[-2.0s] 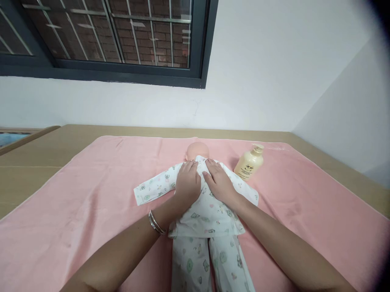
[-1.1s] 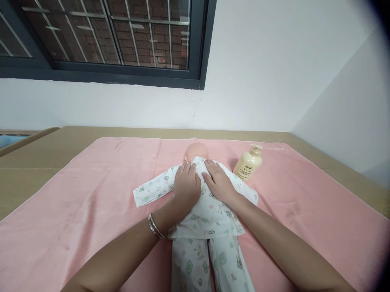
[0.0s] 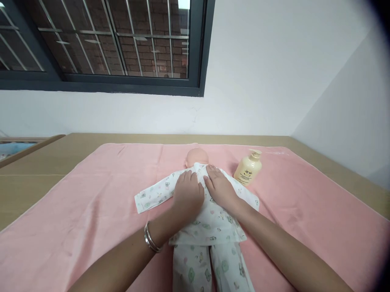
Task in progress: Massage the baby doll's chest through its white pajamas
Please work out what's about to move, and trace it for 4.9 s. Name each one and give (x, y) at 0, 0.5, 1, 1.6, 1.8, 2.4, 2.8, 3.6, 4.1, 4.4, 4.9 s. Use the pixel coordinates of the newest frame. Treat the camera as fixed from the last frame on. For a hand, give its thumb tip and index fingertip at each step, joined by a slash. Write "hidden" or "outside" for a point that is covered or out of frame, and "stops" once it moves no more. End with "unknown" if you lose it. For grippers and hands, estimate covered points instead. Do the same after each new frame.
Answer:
left hand: (197, 183)/(198, 177) (196, 176)/(196, 169) (196, 176)/(196, 168) (196, 176)/(195, 168) (197, 177)/(193, 168) (200, 182)/(199, 178) (194, 176)/(190, 167) (193, 176)/(191, 168) (189, 176)/(191, 169) (190, 177)/(192, 171) (197, 184)/(199, 173)
right hand: (205, 178)/(206, 167) (203, 179)/(204, 167) (204, 180)/(204, 168) (204, 180)/(204, 167) (204, 182)/(206, 170) (203, 176)/(204, 165) (203, 190)/(201, 176) (204, 180)/(204, 166) (202, 187)/(198, 172) (202, 186)/(199, 172) (223, 169)/(221, 153)

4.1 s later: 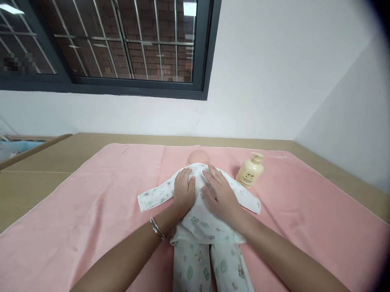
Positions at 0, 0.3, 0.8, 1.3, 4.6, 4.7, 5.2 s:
left hand: (192, 177)/(193, 170) (192, 178)/(194, 171) (199, 184)/(201, 174) (236, 144)/(242, 152) (219, 196)/(232, 188) (206, 180)/(212, 173) (190, 176)/(191, 168)
right hand: (204, 188)/(201, 173) (204, 186)/(201, 173) (225, 170)/(223, 155) (261, 166)/(254, 149) (246, 188)/(264, 151) (229, 189)/(233, 156) (200, 183)/(196, 171)

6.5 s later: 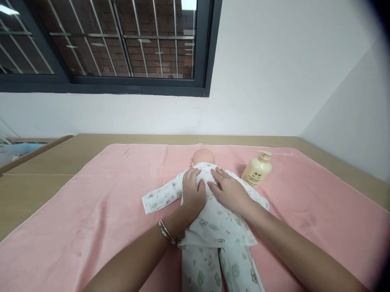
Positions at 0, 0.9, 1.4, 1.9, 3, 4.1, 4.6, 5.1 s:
left hand: (200, 180)/(201, 170) (202, 175)/(202, 171) (209, 185)/(207, 176) (201, 175)/(200, 168) (207, 187)/(205, 178) (205, 177)/(204, 172) (206, 180)/(207, 182) (204, 175)/(206, 169)
right hand: (210, 182)/(211, 172) (211, 187)/(209, 175) (215, 175)/(213, 166) (211, 187)/(207, 176) (212, 179)/(211, 169) (211, 182)/(208, 170) (213, 181)/(209, 167) (209, 187)/(204, 174)

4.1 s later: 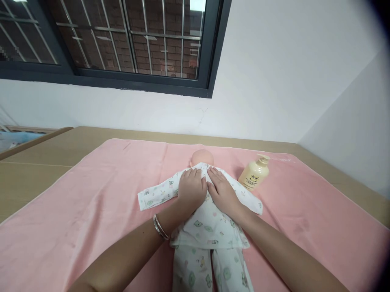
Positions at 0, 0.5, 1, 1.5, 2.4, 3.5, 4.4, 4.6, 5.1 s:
left hand: (202, 177)/(202, 172) (203, 180)/(204, 182) (202, 175)/(204, 169) (208, 181)/(201, 172) (201, 178)/(200, 169) (201, 178)/(202, 173) (197, 176)/(199, 169) stops
right hand: (208, 182)/(206, 170) (210, 182)/(207, 167) (206, 187)/(201, 174) (209, 182)/(210, 170) (208, 180)/(210, 169) (209, 191)/(205, 177) (206, 188)/(202, 175) (208, 187)/(204, 175) (205, 190)/(202, 175)

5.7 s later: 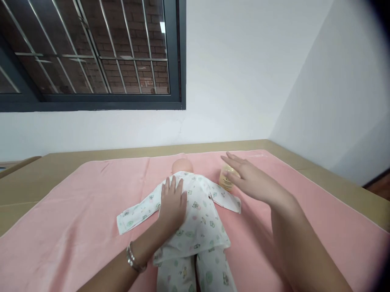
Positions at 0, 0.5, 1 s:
left hand: (187, 195)/(185, 181) (217, 149)/(221, 153) (214, 156)/(223, 160)
right hand: (226, 172)/(222, 157) (238, 165)/(230, 154) (235, 166)/(230, 153)

